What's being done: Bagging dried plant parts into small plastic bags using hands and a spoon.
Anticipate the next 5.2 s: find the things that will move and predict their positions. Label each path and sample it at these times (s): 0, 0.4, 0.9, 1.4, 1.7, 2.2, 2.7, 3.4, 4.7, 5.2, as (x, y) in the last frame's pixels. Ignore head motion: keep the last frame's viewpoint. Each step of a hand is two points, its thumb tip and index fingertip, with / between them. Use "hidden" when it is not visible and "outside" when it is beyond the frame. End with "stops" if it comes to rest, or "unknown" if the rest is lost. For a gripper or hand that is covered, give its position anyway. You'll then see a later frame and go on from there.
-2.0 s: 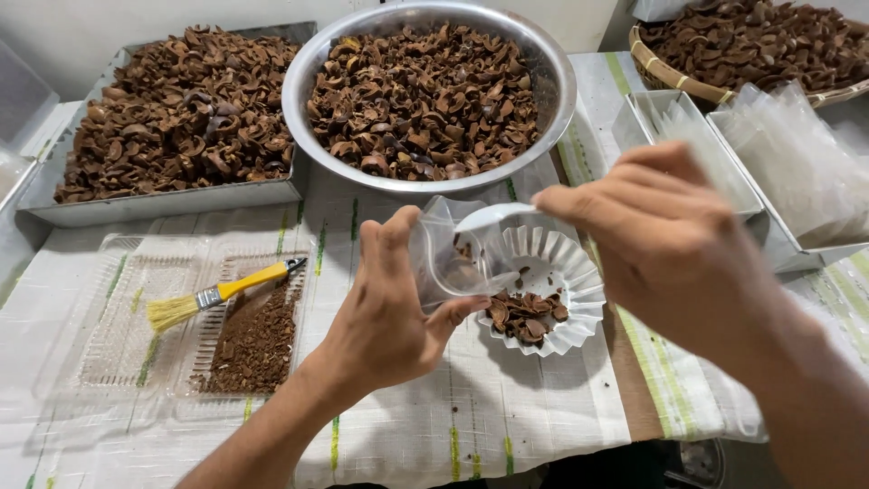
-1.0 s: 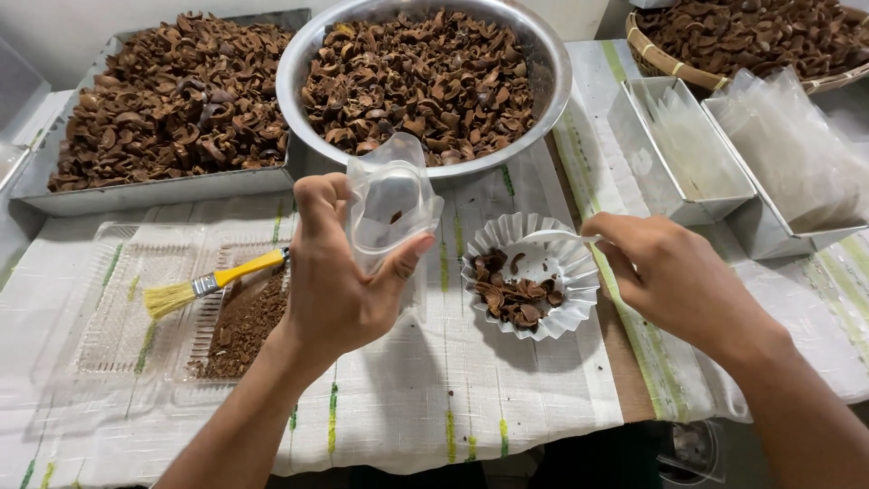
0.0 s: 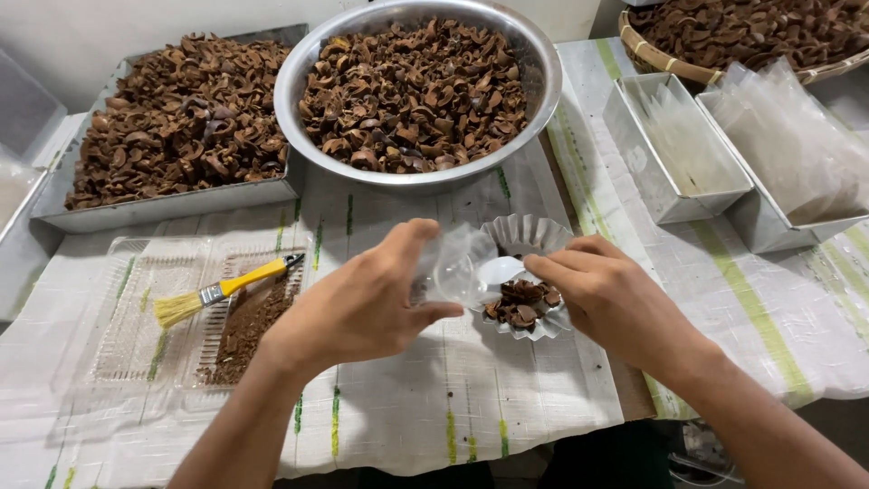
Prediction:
white plastic spoon: (516, 268) (536, 288) (538, 307) (549, 312) (564, 290) (562, 283) (582, 302) (565, 255) (509, 215) (537, 254)
small portion of dried brown peel pieces: (521, 303) (521, 303) (521, 303) (527, 280) (525, 271) (522, 269) (524, 272) (524, 283) (518, 295) (518, 295)
left hand: (464, 317)/(437, 232) (474, 308)/(453, 239) (478, 308)/(455, 237) (474, 321)/(452, 254) (471, 323)/(450, 256) (462, 314)/(435, 243) (464, 300)/(433, 240) (469, 306)/(437, 245) (461, 296)/(432, 235) (473, 307)/(436, 245)
right hand: (568, 284)/(529, 262) (578, 304)/(558, 280) (583, 323)/(556, 301) (597, 320)/(568, 305) (648, 308)/(589, 282) (604, 292)/(590, 279) (651, 298)/(636, 313) (602, 281)/(598, 276) (551, 228)/(541, 218) (584, 275)/(548, 247)

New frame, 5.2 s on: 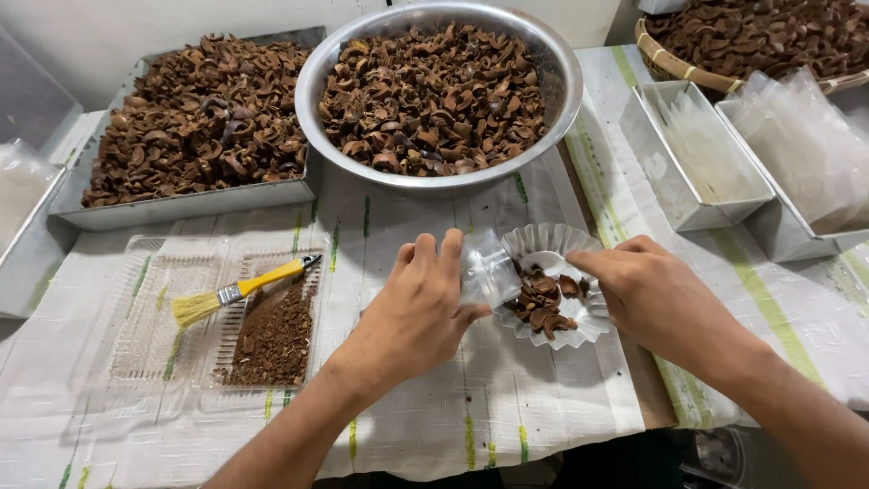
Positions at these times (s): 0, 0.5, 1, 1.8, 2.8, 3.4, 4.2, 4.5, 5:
small clear plastic bag: (486, 272) (486, 270) (488, 268) (493, 288) (500, 291) (504, 291) (485, 270) stops
white plastic spoon: (557, 261) (563, 298) (566, 295) (520, 274) (591, 300) (601, 290) (562, 284) (562, 270) (548, 269)
small portion of dried brown peel pieces: (543, 302) (535, 314) (536, 313) (546, 320) (546, 320) (546, 320) (540, 269) (536, 264) (529, 260)
left hand: (494, 313)/(457, 250) (488, 311)/(461, 247) (499, 310)/(463, 251) (501, 330)/(475, 258) (502, 333)/(474, 273) (502, 334)/(482, 262) (501, 310)/(460, 236) stops
right hand: (605, 282)/(568, 254) (593, 316)/(552, 287) (600, 311)/(551, 285) (566, 284)/(526, 268) (626, 306)/(625, 312) (647, 318)/(633, 328) (605, 308)/(593, 304) (591, 291)/(586, 288) (584, 294)/(561, 271)

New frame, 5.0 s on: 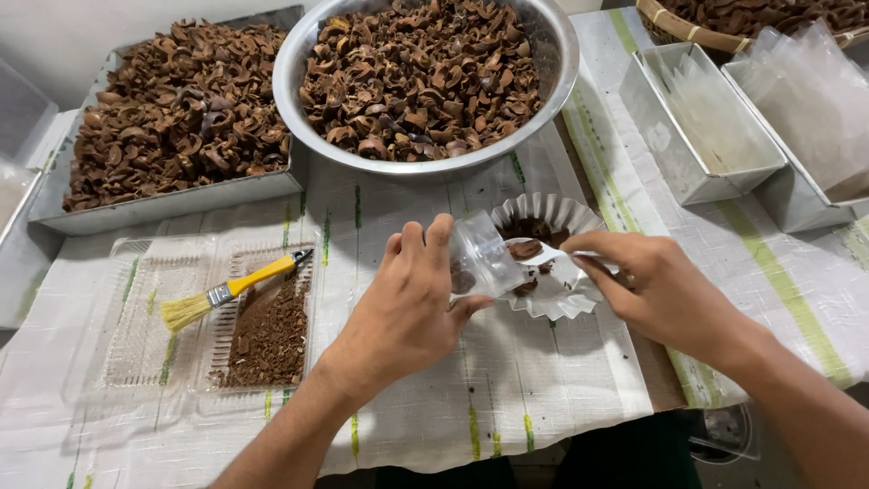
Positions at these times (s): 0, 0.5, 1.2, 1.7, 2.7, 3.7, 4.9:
white plastic spoon: (547, 253) (506, 260) (596, 249) (584, 226) (547, 260) (545, 216) (546, 288)
small portion of dried brown peel pieces: (527, 244) (525, 240) (525, 240) (525, 240) (528, 285) (526, 289) (525, 302)
left hand: (497, 300)/(453, 225) (497, 302)/(448, 223) (490, 295)/(451, 229) (491, 293)/(448, 223) (494, 302)/(450, 226) (483, 292)/(436, 222) (484, 312)/(455, 242)
right hand: (586, 277)/(561, 254) (548, 268)/(519, 257) (636, 252)/(654, 272) (599, 234)/(589, 227) (585, 279)/(556, 257) (591, 228)/(572, 213) (592, 316)/(558, 281)

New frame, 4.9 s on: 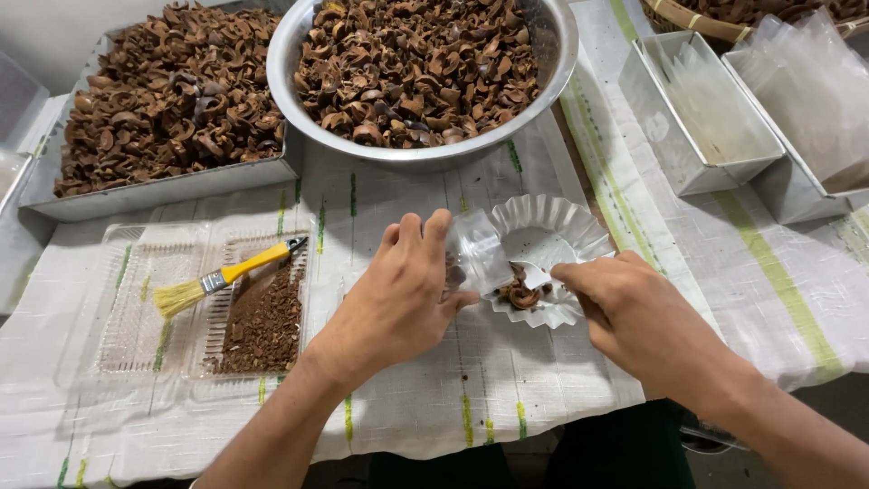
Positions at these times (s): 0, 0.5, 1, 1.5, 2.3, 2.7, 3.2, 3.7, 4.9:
white plastic spoon: (542, 277) (548, 263) (548, 234) (602, 252) (549, 283) (538, 276) (577, 233) (553, 211) (544, 290)
small portion of dried brown peel pieces: (520, 291) (517, 282) (516, 266) (526, 291) (520, 287) (510, 275) (544, 235) (453, 268) (463, 270)
left hand: (479, 301)/(451, 230) (478, 284)/(437, 209) (484, 292)/(442, 211) (487, 306)/(462, 237) (492, 305)/(463, 230) (499, 303)/(461, 228) (483, 296)/(447, 221) (484, 294)/(443, 219) (482, 302)/(453, 222)
right hand: (587, 305)/(553, 270) (584, 280)/(556, 257) (600, 263)/(568, 230) (640, 257)/(624, 250) (585, 298)/(568, 294) (574, 285)/(552, 276) (628, 249)/(594, 226) (607, 240)/(581, 208) (588, 325)/(558, 286)

